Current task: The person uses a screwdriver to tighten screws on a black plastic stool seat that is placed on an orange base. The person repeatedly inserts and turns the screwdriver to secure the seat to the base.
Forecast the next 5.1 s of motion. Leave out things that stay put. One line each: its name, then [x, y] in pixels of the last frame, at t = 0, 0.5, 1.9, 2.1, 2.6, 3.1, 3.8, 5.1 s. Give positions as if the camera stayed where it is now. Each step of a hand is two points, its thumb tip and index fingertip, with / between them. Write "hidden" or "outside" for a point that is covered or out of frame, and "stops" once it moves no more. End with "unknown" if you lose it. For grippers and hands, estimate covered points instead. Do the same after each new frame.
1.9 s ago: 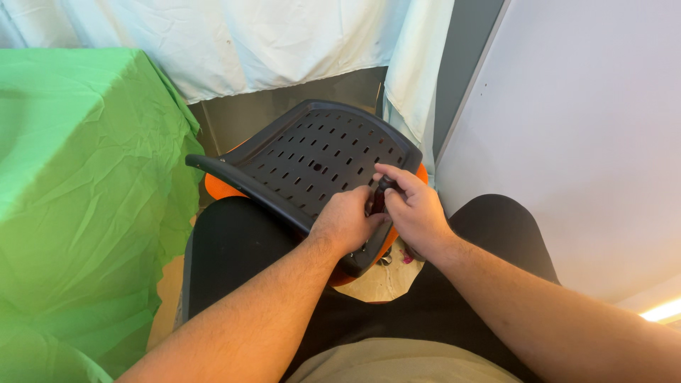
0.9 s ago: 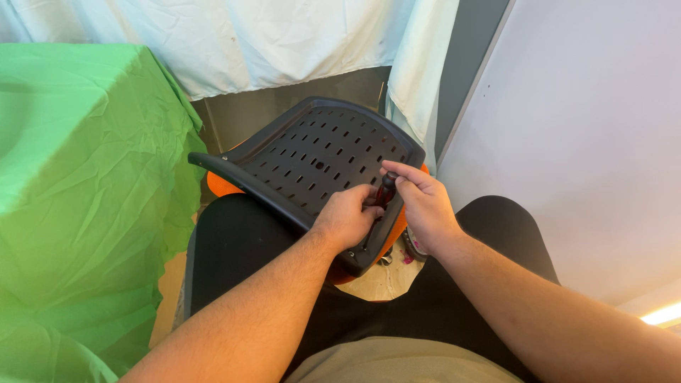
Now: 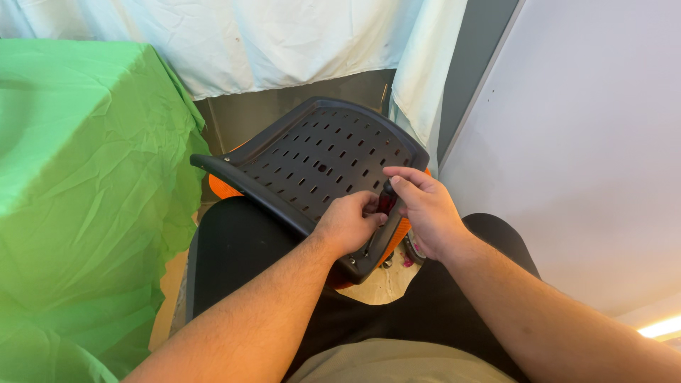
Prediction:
left hand: [385, 219]/[381, 205] [381, 217]/[380, 202] [320, 191]/[309, 171] [308, 197]/[287, 175] [325, 205]/[298, 203] [321, 194]/[297, 189] [373, 210]/[376, 187] [377, 210]/[373, 193]
right hand: [396, 179]/[384, 172] [393, 183]/[382, 175] [372, 204]/[374, 182] [374, 203]/[376, 180] [375, 194]/[380, 177] [377, 191]/[383, 172] [392, 170]/[381, 158] [385, 175]/[372, 166]

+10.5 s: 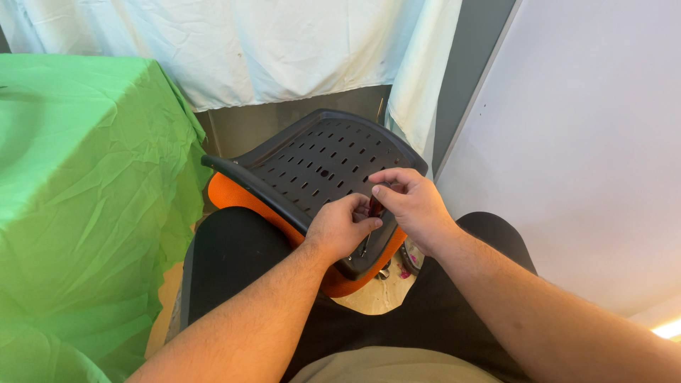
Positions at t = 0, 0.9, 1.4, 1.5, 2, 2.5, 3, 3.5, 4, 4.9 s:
right hand: [378, 191]/[374, 183] [378, 184]/[372, 172] [377, 188]/[370, 182] [384, 184]/[371, 170] [380, 189]/[370, 175] [376, 188]/[367, 179] [382, 183]/[370, 176] [381, 180]/[369, 176] [382, 179]/[374, 172] [381, 177]/[368, 168]

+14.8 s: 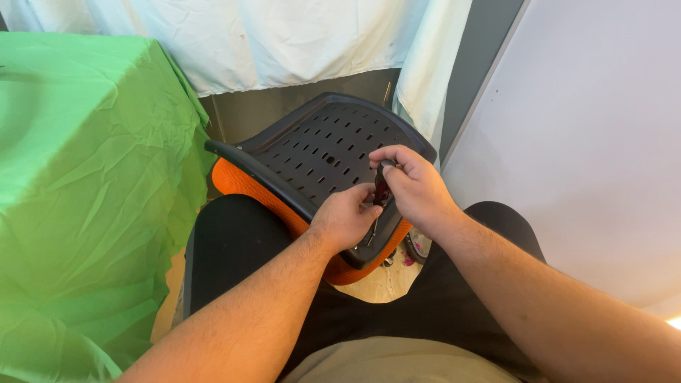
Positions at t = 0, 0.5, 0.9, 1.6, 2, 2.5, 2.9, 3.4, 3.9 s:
screwdriver with dark red handle: [381, 195] [376, 194] [376, 198] [374, 199] [371, 205] [374, 199] stops
right hand: [389, 167]/[374, 161] [371, 234]/[376, 232] [376, 238]/[379, 234] [377, 239]/[378, 230] [376, 236]/[382, 237] [389, 188]/[377, 178] [372, 177]/[369, 166] [377, 179]/[368, 165] [382, 181]/[374, 160]

